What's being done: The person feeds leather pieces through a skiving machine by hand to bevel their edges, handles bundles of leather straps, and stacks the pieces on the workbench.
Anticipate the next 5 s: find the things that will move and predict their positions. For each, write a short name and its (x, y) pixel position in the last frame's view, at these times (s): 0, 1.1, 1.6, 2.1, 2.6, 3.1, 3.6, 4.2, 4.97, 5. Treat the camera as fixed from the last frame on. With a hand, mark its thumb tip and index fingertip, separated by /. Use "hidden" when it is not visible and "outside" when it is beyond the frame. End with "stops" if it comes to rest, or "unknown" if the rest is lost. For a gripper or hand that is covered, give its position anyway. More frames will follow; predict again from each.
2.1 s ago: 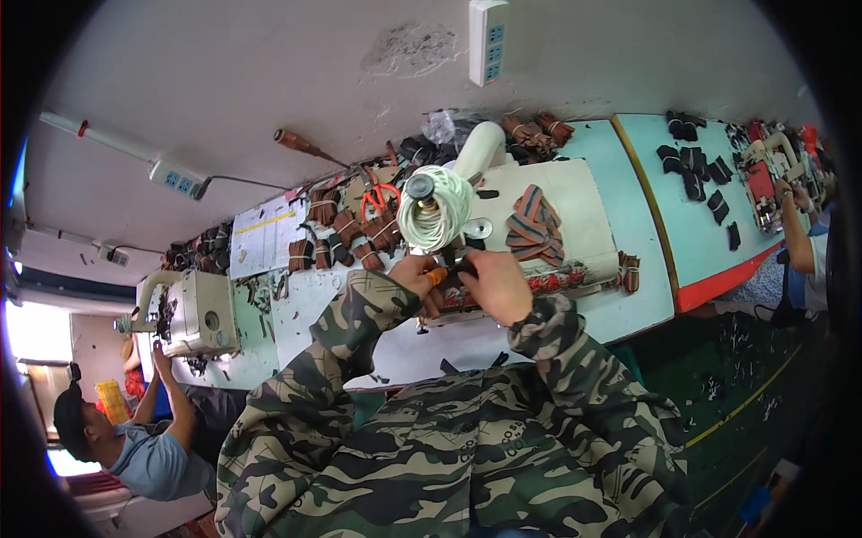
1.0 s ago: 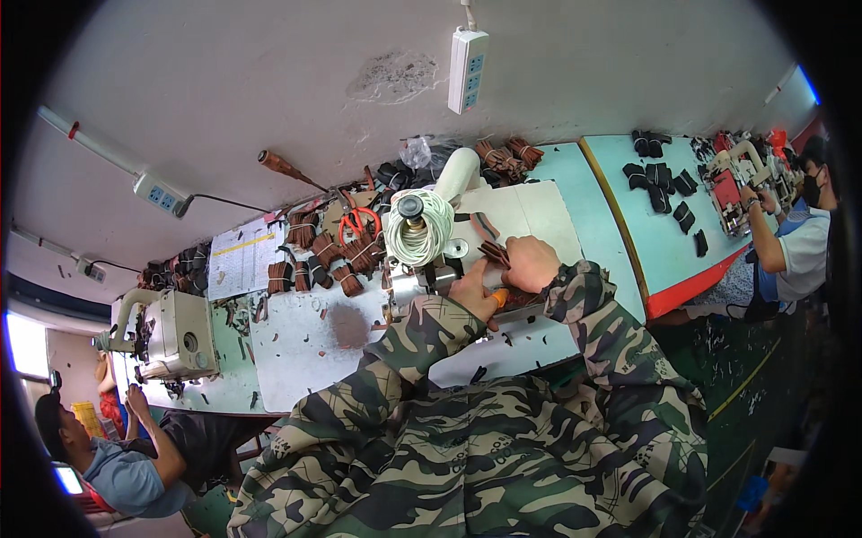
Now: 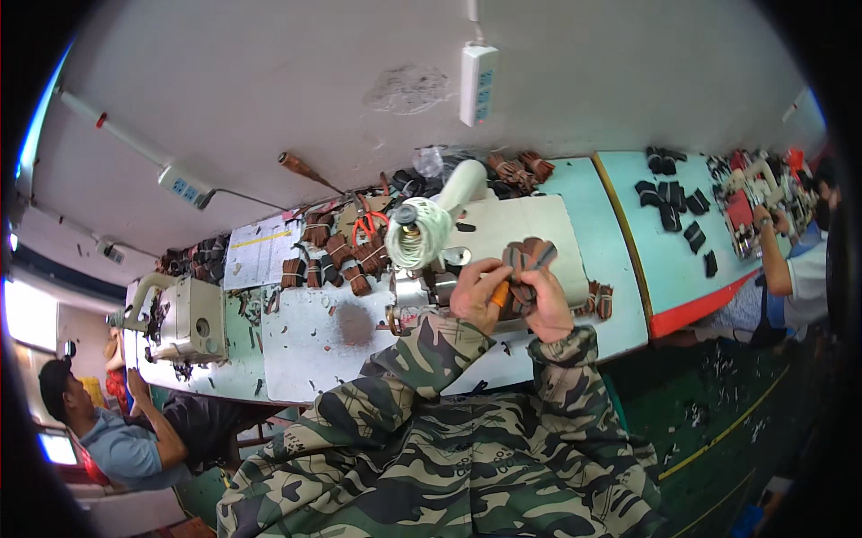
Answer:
stack of brown and grey leather pieces: (528, 264) (415, 377) (413, 376) (405, 379) (397, 383) (402, 361) (387, 368) (384, 351) (368, 323) (370, 322)
left hand: (500, 284)/(507, 266) (427, 365)/(438, 348) (424, 361)/(435, 350) (437, 395)/(432, 355) (418, 388)/(414, 334) (406, 372)/(395, 332) (415, 368)/(409, 358) (343, 299)/(336, 289) (362, 320)/(365, 318) (356, 312)/(360, 314)
right hand: (527, 272)/(519, 264) (410, 389)/(408, 379) (413, 386)/(414, 375) (416, 378)/(415, 364) (402, 362)/(399, 349) (399, 375)/(405, 345) (398, 393)/(401, 344) (392, 370)/(392, 357) (376, 341)/(376, 332) (376, 339)/(377, 331)

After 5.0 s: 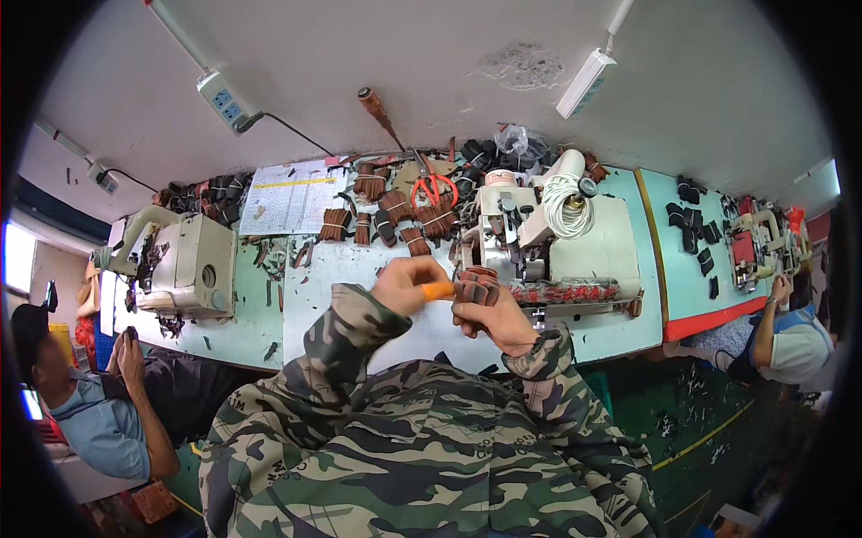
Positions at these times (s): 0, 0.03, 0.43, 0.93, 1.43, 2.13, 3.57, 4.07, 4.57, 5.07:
stack of brown and grey leather pieces: (475, 288) (479, 287) (508, 310) (593, 376) (649, 309) (642, 297) (652, 307) stops
thin white rubber band: (441, 297) (441, 297) (495, 328) (529, 359) (632, 298) (628, 296) hidden hidden hidden hidden
left hand: (443, 285)/(446, 284) (440, 275)/(444, 278) (471, 340)/(473, 340) (509, 348)/(506, 352) (544, 352)/(551, 336) (416, 311)/(402, 303) (443, 253)/(441, 245) (450, 243)/(448, 235) stops
right hand: (457, 309)/(453, 300) (459, 307)/(455, 299) (499, 326)/(496, 308) (549, 385)/(543, 367) (616, 320)/(620, 313) (619, 308)/(634, 298) (532, 327)/(540, 329) (532, 332)/(536, 327) (533, 330)/(542, 328) (530, 328)/(532, 329)

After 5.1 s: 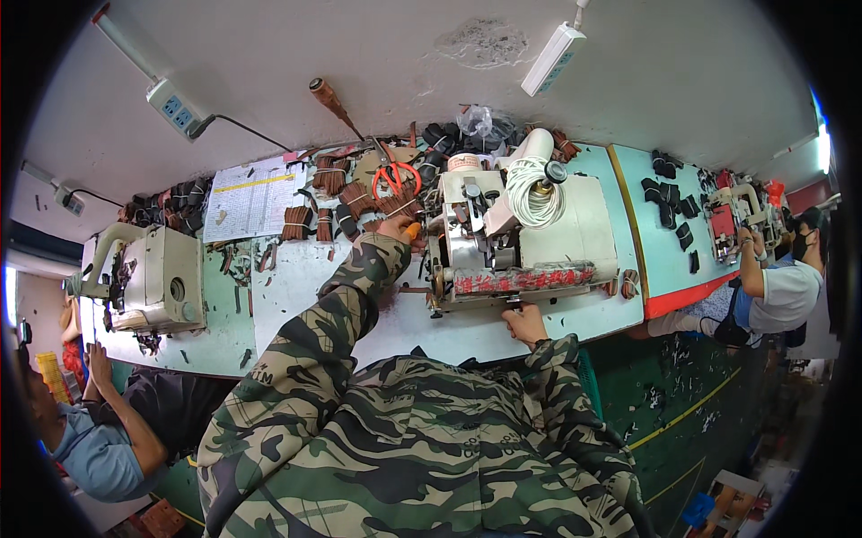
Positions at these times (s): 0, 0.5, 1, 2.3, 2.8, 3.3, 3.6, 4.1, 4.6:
brown leather bundle: hidden (392, 240) (387, 247) (379, 276) (381, 266) (382, 255) (382, 255) (375, 251) (367, 253)
black-topped leather bundle: (347, 222) (347, 222) (347, 222) (347, 222) (373, 256) (375, 288) (381, 320) (371, 292) (371, 289)
left hand: (412, 228)/(417, 224) (391, 232)/(389, 222) (383, 252)/(379, 247) (349, 239)/(338, 231) (358, 259)/(373, 259) (370, 292)/(370, 287) (330, 276)/(332, 277) (315, 264)/(307, 254) (379, 314)/(370, 289)
right hand: (505, 313)/(506, 314) (516, 318)/(521, 316) (566, 180)/(549, 163) (392, 294)/(393, 266) (397, 251)/(378, 267) (384, 293)/(376, 298) (392, 326)/(393, 332) (391, 305)/(391, 271) (398, 312)/(400, 285)

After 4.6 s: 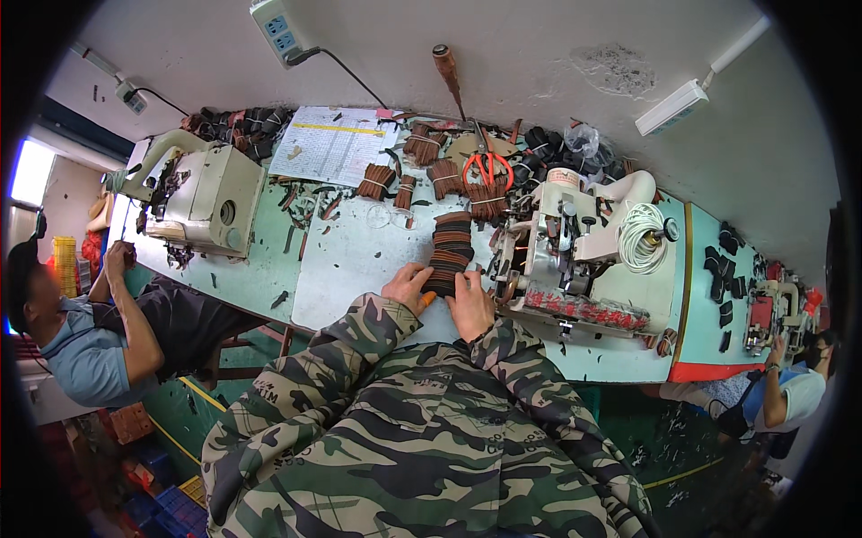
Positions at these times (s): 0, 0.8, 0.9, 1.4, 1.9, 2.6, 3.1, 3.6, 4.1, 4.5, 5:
small stack of brown leather pieces: hidden (436, 286) (428, 285) (445, 278) (517, 329) (593, 263) (598, 258) (592, 261) (494, 240) (431, 222) hidden
left hand: (429, 295)/(429, 268) (419, 299)/(412, 286) (430, 296)/(423, 291) (436, 291)/(435, 285) (500, 330)/(514, 316) (521, 234)/(518, 227) (541, 327)/(544, 292) (606, 272)/(595, 255) (507, 248)/(511, 253) (451, 240)/(456, 222) (479, 216)/(476, 214)
right hand: (449, 299)/(459, 273) (445, 300)/(451, 287) (437, 303)/(442, 290) (447, 301)/(449, 295) (522, 341)/(520, 321) (596, 280)/(602, 271) (601, 269)/(607, 252) (596, 281)/(601, 275) (535, 303)/(549, 283) (545, 328)/(548, 331) (533, 331)/(534, 332)

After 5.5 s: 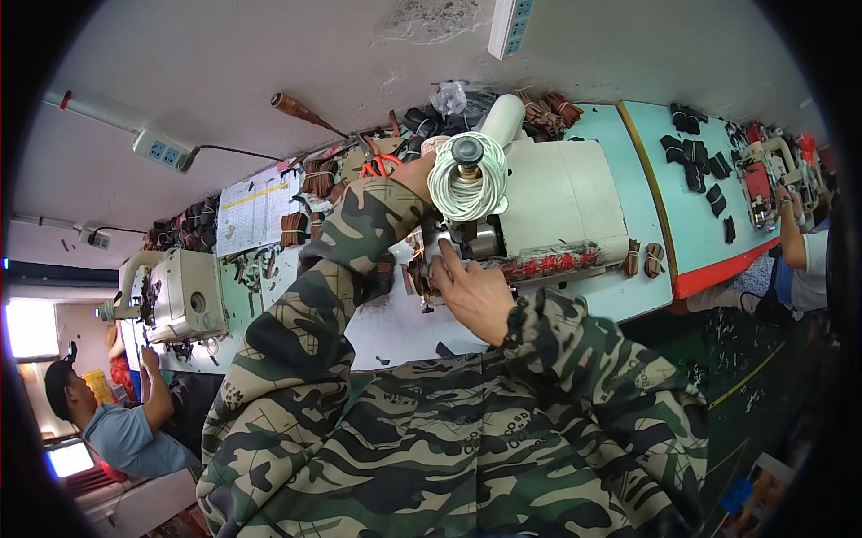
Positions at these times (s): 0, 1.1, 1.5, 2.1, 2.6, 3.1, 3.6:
small stack of brown leather pieces: hidden (451, 286) (449, 283) (427, 273) (431, 268) (455, 293) (434, 272)
curved black and brown leather piece: hidden hidden hidden (462, 257) (494, 235) (527, 213) (527, 213)
left hand: (450, 174)/(447, 156) (442, 304)/(438, 278) (432, 271)/(452, 275) (421, 250)/(425, 263) (424, 245)/(432, 257) (451, 268)/(459, 282) (433, 244)/(439, 250)
right hand: (453, 291)/(440, 264) (452, 288)/(458, 269) (461, 284)/(458, 275) (472, 267)/(476, 266) (528, 225)/(526, 210) (472, 290)/(463, 289) (484, 258)/(487, 248)

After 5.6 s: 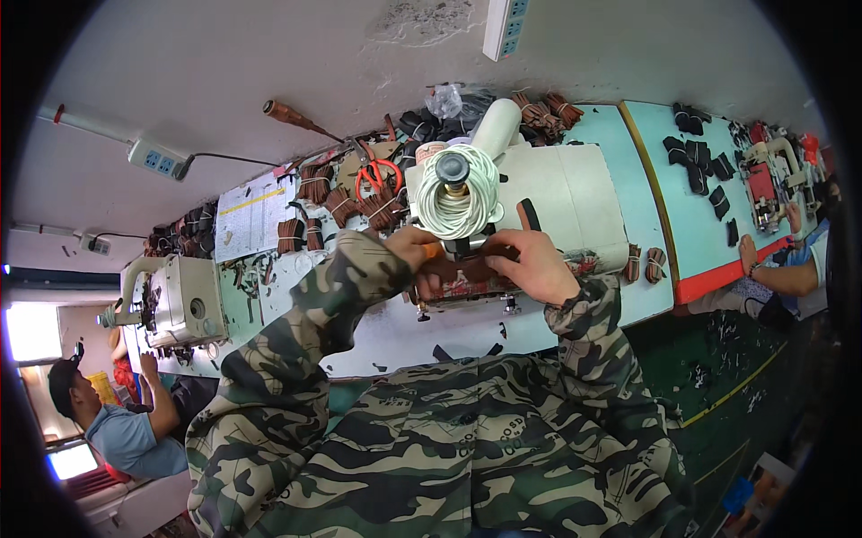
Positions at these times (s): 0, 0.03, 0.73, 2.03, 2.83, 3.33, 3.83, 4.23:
small stack of brown leather pieces: (438, 272) (437, 269) (518, 260) (554, 218) (545, 235) (548, 237) (520, 248) (488, 297)
curved black and brown leather piece: (528, 217) (528, 217) (528, 217) (535, 237) hidden hidden hidden hidden
left hand: (434, 247)/(445, 258) (433, 249)/(444, 260) (465, 297)/(466, 286) (524, 277)/(534, 249) (521, 256)/(527, 233) (527, 247)/(540, 195) (527, 250)/(529, 238) (482, 310)/(477, 284)
right hand: (496, 264)/(492, 253) (498, 261)/(496, 249) (538, 279)/(540, 264) (563, 245)/(569, 221) (557, 255)/(546, 248) (549, 248)/(558, 230) (525, 283)/(532, 267) (480, 300)/(482, 282)

